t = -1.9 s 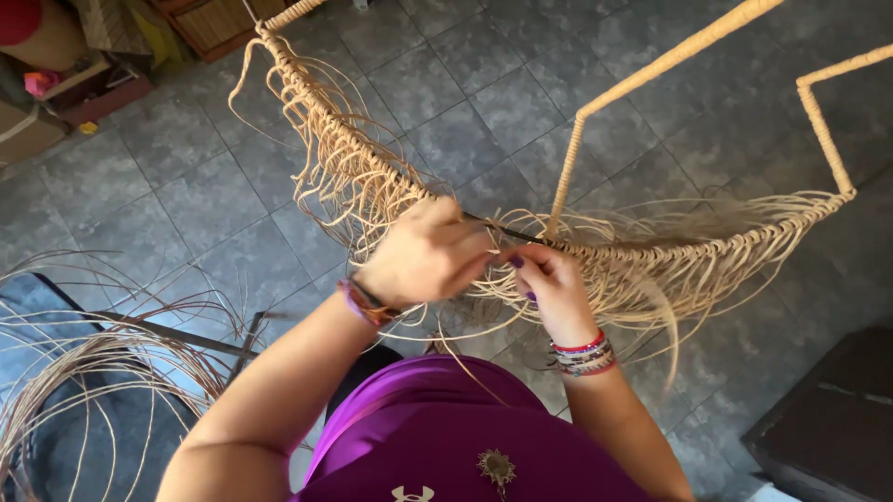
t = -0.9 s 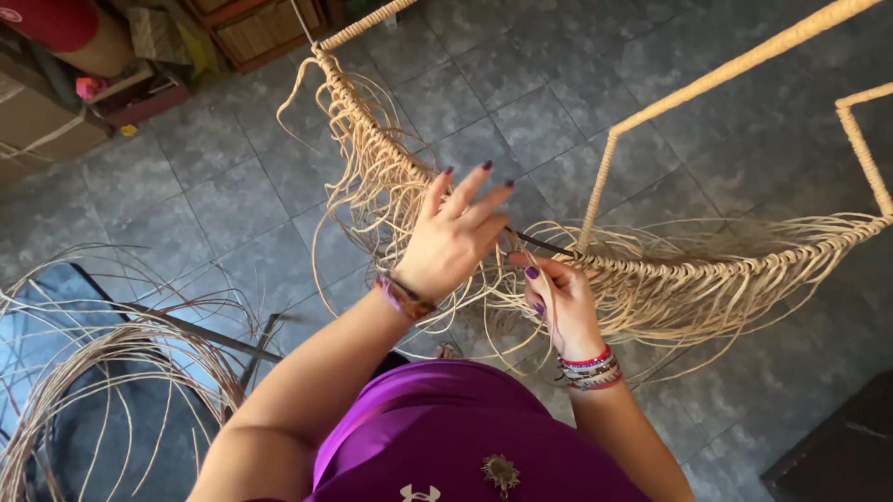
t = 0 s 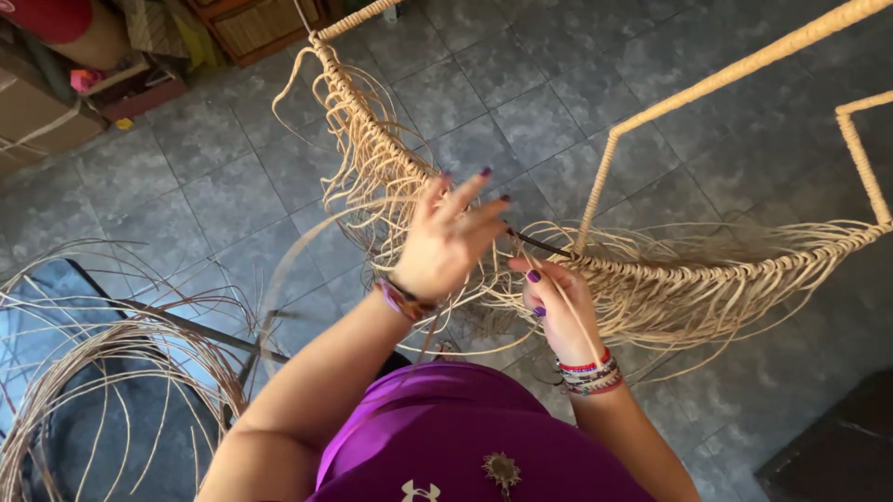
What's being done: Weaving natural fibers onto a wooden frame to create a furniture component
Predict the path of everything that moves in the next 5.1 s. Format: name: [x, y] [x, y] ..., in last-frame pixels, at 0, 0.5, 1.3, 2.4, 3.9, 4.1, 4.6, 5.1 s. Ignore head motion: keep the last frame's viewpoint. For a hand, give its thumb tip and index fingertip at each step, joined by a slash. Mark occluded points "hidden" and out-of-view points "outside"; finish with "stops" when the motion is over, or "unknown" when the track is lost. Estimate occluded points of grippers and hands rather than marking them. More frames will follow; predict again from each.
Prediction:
tan fiber strand: [519, 247] [520, 254] [508, 238] [484, 246] hidden hidden hidden hidden
left hand: [496, 230]/[500, 222] [502, 275]/[521, 246] [470, 124]/[471, 161] [438, 248]/[445, 292] [278, 413]/[289, 394] outside/[200, 497] outside outside
right hand: [531, 273]/[513, 264] [528, 272]/[509, 257] [512, 260]/[494, 266] [521, 288]/[526, 281] [303, 420]/[284, 412] [225, 477]/[200, 479] outside outside

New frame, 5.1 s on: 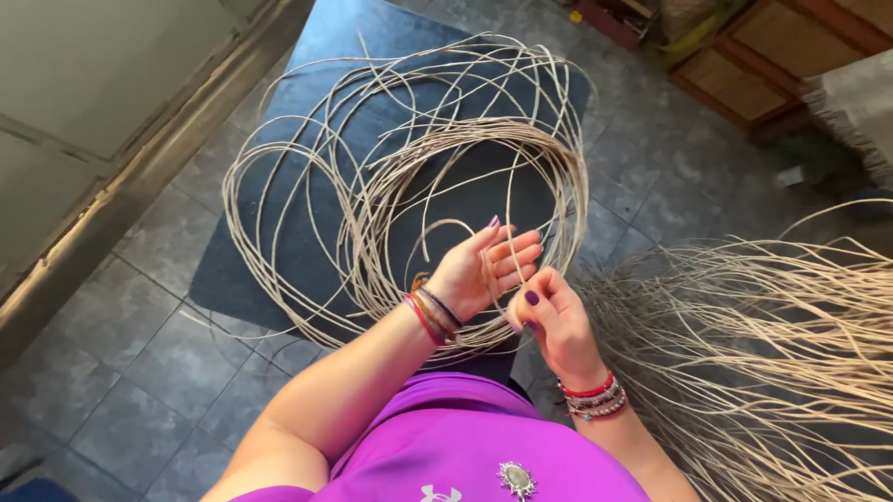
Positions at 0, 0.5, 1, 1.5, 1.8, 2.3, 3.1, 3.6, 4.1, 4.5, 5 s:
tan fiber strand: [519, 275] [522, 280] [507, 299] [521, 363] [517, 385] [531, 401] outside outside outside outside outside
left hand: [495, 218]/[512, 223] [408, 145]/[423, 168] [464, 196]/[488, 223] [498, 262]/[520, 290] [533, 362]/[538, 392] [539, 387]/[539, 394] [511, 491]/[502, 498] outside outside outside [821, 440]/[834, 422]
right hand: [528, 291]/[530, 302] [576, 313]/[580, 296] [526, 338]/[514, 333] [531, 402]/[512, 402] [511, 411]/[516, 388] [527, 416]/[528, 412] [590, 493]/[576, 462] outside outside outside outside

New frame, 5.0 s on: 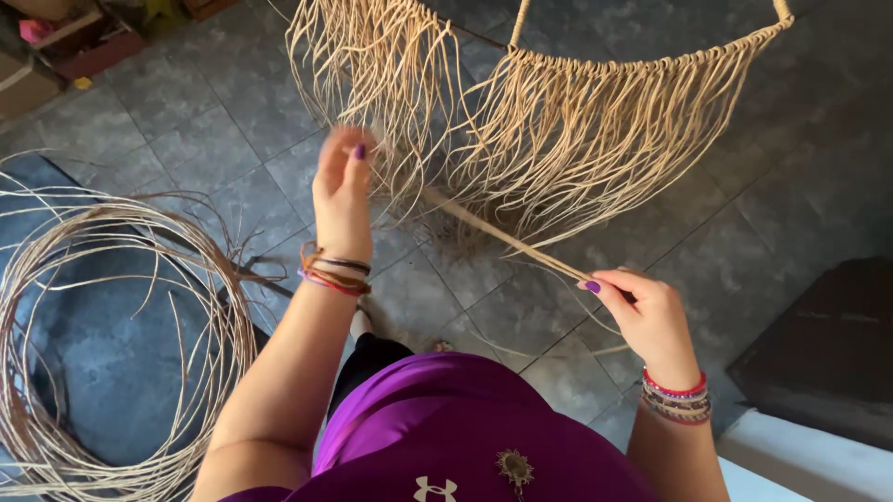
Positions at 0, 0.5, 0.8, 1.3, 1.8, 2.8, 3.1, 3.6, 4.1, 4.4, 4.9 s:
tan fiber strand: [547, 259] [525, 256] [515, 213] [477, 224] [446, 208] [392, 117] [391, 99] [481, 81] [472, 70] [481, 90] [490, 74]
left hand: [367, 149]/[354, 130] [470, 265]/[475, 256] [395, 225]/[398, 206] [371, 228]/[388, 219] [380, 209]/[382, 211] [302, 77]/[322, 71] [293, 45]/[308, 43] [384, 51]/[397, 34] [478, 115]/[468, 64] [476, 123]/[465, 137] [493, 39]/[491, 47]
right hand: [590, 286]/[586, 280] [554, 267]/[548, 265] [583, 254]/[577, 255] [529, 241]/[523, 238] [490, 228]/[485, 227] [466, 151]/[454, 149] [463, 156]/[462, 159] [561, 113]/[548, 107] [484, 50]/[477, 50] [482, 94]/[483, 70] [491, 95]/[497, 83]

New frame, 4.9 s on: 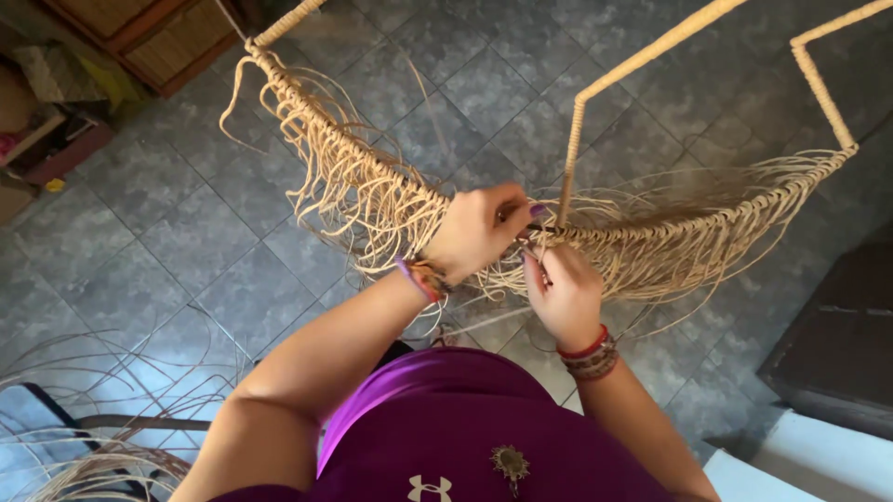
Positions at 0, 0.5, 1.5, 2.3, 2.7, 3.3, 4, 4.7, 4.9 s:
tan fiber strand: [527, 240] [510, 237] [499, 225] [487, 220] [488, 224] [495, 226] [497, 225] [484, 226] [489, 228]
left hand: [530, 214]/[526, 216] [480, 218]/[499, 202] [462, 255]/[459, 200] [443, 195]/[443, 189] [358, 183]/[349, 185] [478, 218]/[483, 207] [470, 229]/[475, 217] [474, 175]/[493, 202] [464, 145]/[456, 179]
right hand: [527, 252]/[533, 242] [528, 246]/[520, 246] [507, 237]/[494, 237] [505, 253]/[489, 249] [510, 251]/[492, 246] [506, 250]/[489, 243] [507, 255]/[488, 246] [506, 242]/[499, 232] [501, 245]/[499, 238]

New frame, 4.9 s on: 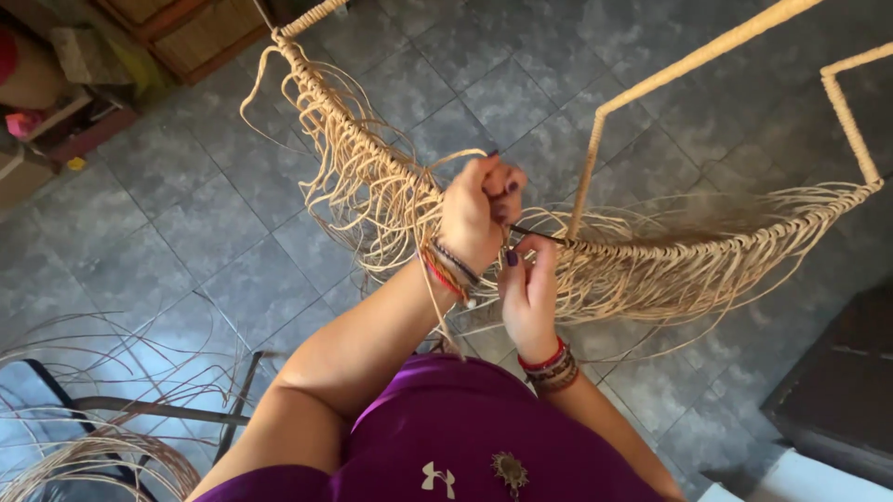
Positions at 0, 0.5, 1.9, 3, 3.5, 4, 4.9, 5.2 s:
tan fiber strand: [504, 240] [497, 240] [463, 253] hidden hidden hidden hidden hidden
left hand: [486, 155]/[475, 188] [473, 112]/[468, 144] [442, 282]/[432, 320] [461, 217]/[451, 193] [471, 223]/[452, 191] [458, 179]/[455, 158] [397, 282]/[389, 246] [250, 433]/[233, 410]
right hand: [514, 258]/[513, 250] [503, 276]/[487, 278] [499, 245]/[496, 240] [485, 220]/[502, 226] [500, 227]/[512, 210] [496, 216]/[516, 197] [419, 326]/[393, 294] [309, 422]/[260, 414]

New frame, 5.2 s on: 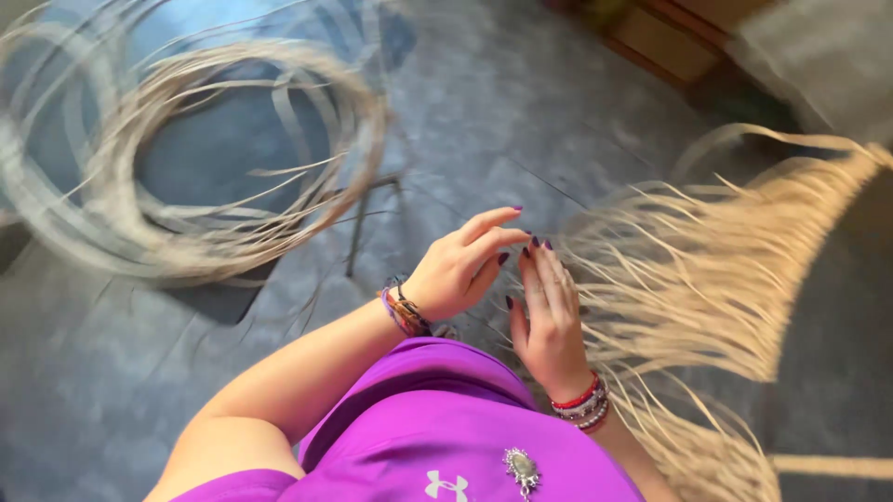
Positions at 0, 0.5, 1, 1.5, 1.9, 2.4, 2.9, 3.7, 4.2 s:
tan fiber strand: hidden hidden [220, 106] [221, 123] [234, 108] [271, 126] [302, 147] [342, 166] [442, 233]
left hand: [502, 256]/[530, 240] [264, 195]/[263, 167] [194, 144]/[229, 145] [83, 52]/[90, 63] [233, 89]/[263, 94] [158, 47]/[201, 87] [254, 78]/[292, 102] [271, 89]/[313, 113] [420, 180]/[440, 206]
right hand: [512, 298]/[520, 258] [298, 200]/[284, 161] [242, 125]/[233, 113] [278, 145]/[275, 148] [252, 147]/[240, 92] [332, 168]/[323, 153] [342, 179]/[338, 192] [372, 199]/[361, 225] [450, 252]/[429, 262]

